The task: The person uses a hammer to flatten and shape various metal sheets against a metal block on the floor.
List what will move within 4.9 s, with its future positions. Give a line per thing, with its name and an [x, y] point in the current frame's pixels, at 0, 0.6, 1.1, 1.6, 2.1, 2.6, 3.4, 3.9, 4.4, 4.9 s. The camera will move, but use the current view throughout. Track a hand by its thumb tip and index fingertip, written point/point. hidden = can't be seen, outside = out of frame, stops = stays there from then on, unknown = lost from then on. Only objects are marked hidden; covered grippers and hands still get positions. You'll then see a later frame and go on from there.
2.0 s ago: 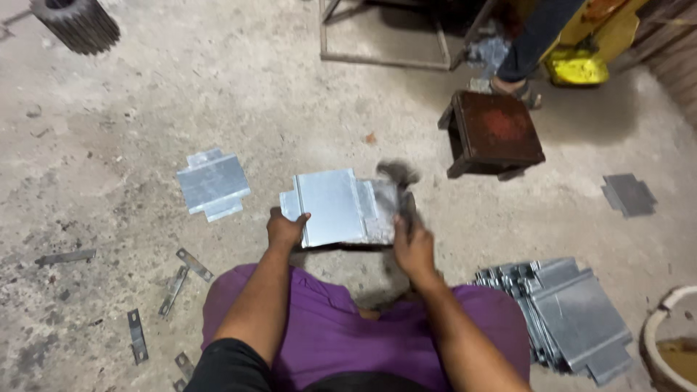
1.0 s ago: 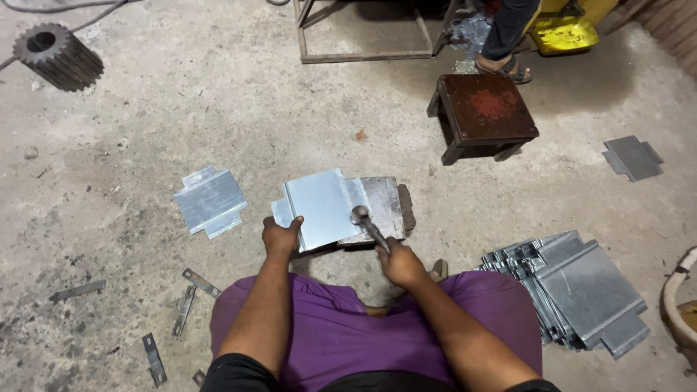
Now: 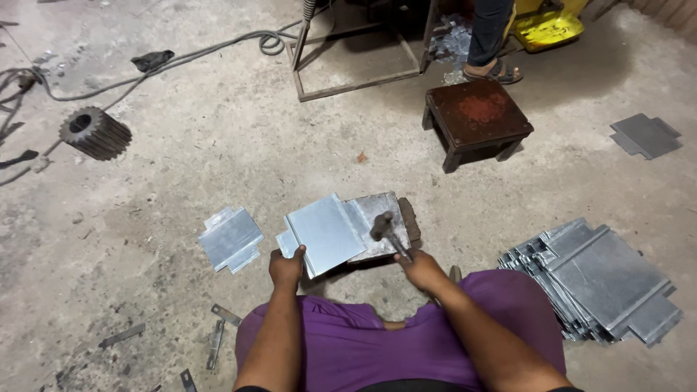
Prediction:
ball-peen hammer: [391, 237] [408, 233] [419, 230] [421, 229] [410, 220] [409, 203] [383, 206] [372, 227] [406, 187] [518, 180]
notched galvanized metal sheet: [323, 234] [331, 227] [356, 233] [362, 237] [367, 245] [374, 252] [370, 250] [369, 257] [332, 244] [343, 241]
left hand: [303, 247]/[284, 252] [293, 229]/[286, 222] [364, 272]/[375, 251] [358, 229]/[340, 217] [345, 242]/[317, 219] [353, 248]/[330, 224] [350, 249]/[326, 227] [350, 251]/[325, 228] [309, 257]/[287, 262] [320, 246]/[299, 248]
right hand: [395, 254]/[402, 256] [404, 252]/[407, 257] [410, 247]/[413, 253] [412, 250]/[414, 256] [410, 245]/[417, 239] [411, 224]/[410, 212] [393, 236]/[395, 221] [389, 245]/[390, 232] [412, 218]/[420, 207] [457, 203]/[465, 187]

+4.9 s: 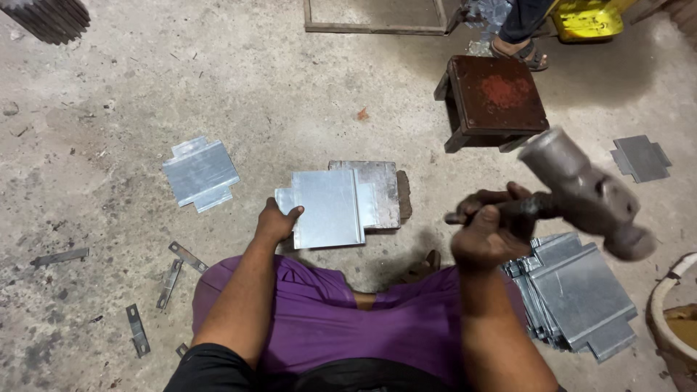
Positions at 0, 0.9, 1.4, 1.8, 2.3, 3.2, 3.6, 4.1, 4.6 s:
ball-peen hammer: [558, 200] [368, 177] [455, 158] [397, 130] [370, 177] [418, 109] [364, 186] [411, 178] [444, 120]
left hand: [302, 209]/[277, 205] [300, 210]/[274, 189] [301, 209]/[275, 189] [302, 209]/[275, 190] [299, 211]/[272, 191] [296, 206]/[268, 188] [294, 209]/[267, 191] [294, 206]/[270, 199] [295, 204]/[271, 198]
right hand: [479, 208]/[492, 192] [381, 203]/[385, 190] [429, 189]/[434, 172] [403, 175]/[404, 161] [382, 203]/[393, 186] [415, 166]/[416, 150] [373, 213]/[379, 199] [398, 197]/[399, 188] [428, 170]/[434, 158]

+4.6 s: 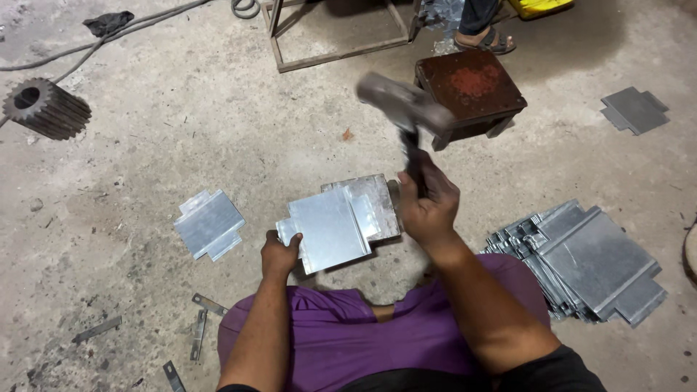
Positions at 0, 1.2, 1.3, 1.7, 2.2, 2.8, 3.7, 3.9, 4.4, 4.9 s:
ball-peen hammer: [408, 128] [381, 144] [430, 119] [370, 201] [418, 193] [502, 159] [369, 215] [371, 155] [368, 216] [506, 195]
right hand: [405, 177]/[409, 164] [395, 188]/[401, 169] [419, 175]/[422, 157] [386, 228]/[394, 222] [406, 212]/[408, 204] [445, 199]/[446, 178] [384, 237]/[387, 228] [394, 198]/[400, 180] [383, 240]/[387, 228] [448, 222]/[451, 204]

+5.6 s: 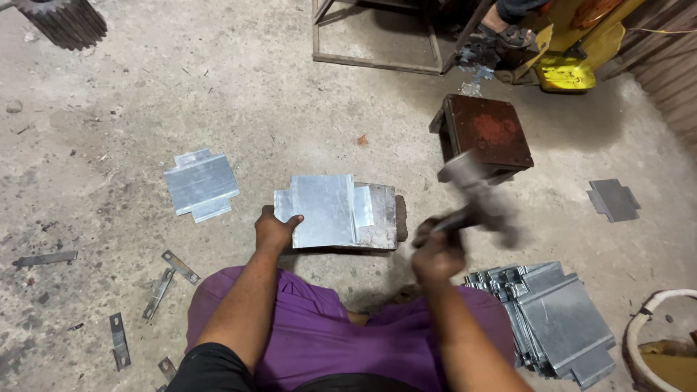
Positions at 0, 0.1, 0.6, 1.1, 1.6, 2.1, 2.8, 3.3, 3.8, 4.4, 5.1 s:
ball-peen hammer: [468, 210] [385, 222] [524, 183] [425, 148] [368, 215] [422, 222] [407, 224] [510, 180] [393, 167] [376, 193] [390, 183]
notched galvanized metal sheet: [323, 210] [323, 213] [323, 208] [321, 207] [318, 209] [317, 202] [314, 204] [311, 201] [310, 204] stops
left hand: [301, 218]/[277, 211] [301, 217]/[277, 212] [301, 215]/[275, 211] [300, 218]/[272, 209] [297, 218]/[268, 210] [295, 215]/[270, 208] [291, 220]/[266, 208] [288, 216]/[264, 205] [287, 216]/[263, 207] stops
right hand: [423, 229]/[430, 211] [386, 247]/[391, 233] [468, 222]/[477, 199] [421, 201]/[429, 187] [380, 247]/[387, 235] [401, 236]/[405, 233] [383, 250]/[390, 236] [455, 215]/[469, 197] [397, 210]/[407, 192] [387, 233]/[391, 221] [396, 230]/[403, 214]

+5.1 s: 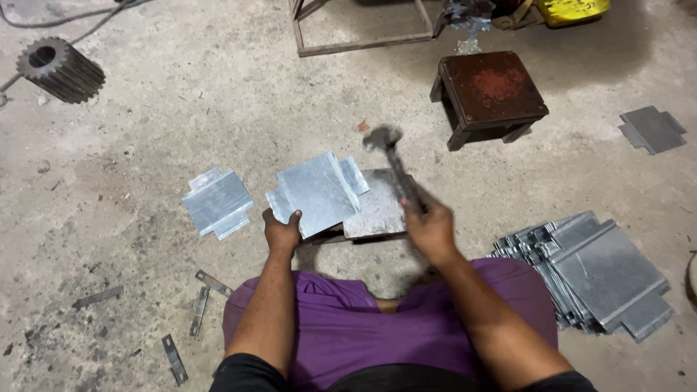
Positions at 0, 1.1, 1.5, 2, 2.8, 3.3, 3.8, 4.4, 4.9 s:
ball-peen hammer: [391, 158] [372, 216] [375, 212] [400, 210] [422, 200] [424, 195] [418, 162] [390, 146] [371, 177]
notched galvanized metal sheet: [318, 194] [315, 192] [314, 193] [310, 179] [336, 195] [338, 194] [343, 211] stops
left hand: [298, 211]/[273, 207] [297, 210]/[270, 206] [295, 210]/[268, 206] [285, 205]/[275, 197] [310, 211]/[293, 217] [311, 220]/[295, 197] [327, 228]/[291, 200] [326, 231]/[302, 199] [321, 231]/[299, 200]
right hand: [406, 205]/[411, 186] [391, 239]/[395, 221] [393, 239]/[396, 224] [404, 234]/[403, 240] [416, 228]/[415, 232] [421, 227]/[420, 226] [428, 207]/[432, 190] [404, 190]/[413, 171] [386, 199]/[393, 180]

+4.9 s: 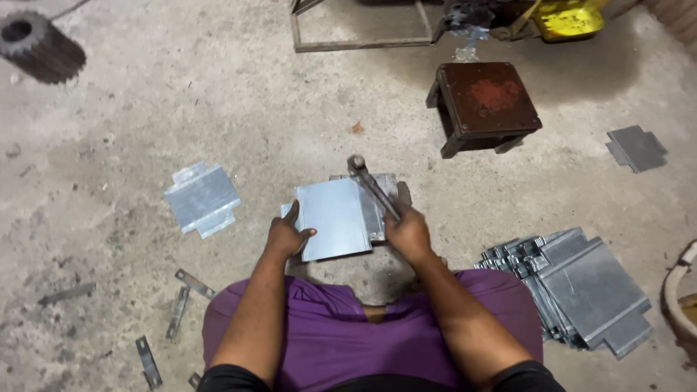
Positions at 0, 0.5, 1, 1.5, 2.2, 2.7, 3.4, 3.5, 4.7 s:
ball-peen hammer: [369, 183] [379, 192] [468, 170] [459, 120] [500, 121] [376, 166] [405, 144] [450, 130] [398, 158]
right hand: [384, 206]/[392, 187] [386, 218]/[392, 201] [429, 196]/[438, 182] [435, 175]/[447, 159] [458, 175]/[459, 164] [389, 201]/[397, 182] [411, 188]/[419, 170] [431, 179]/[442, 159] [407, 202]/[414, 189]

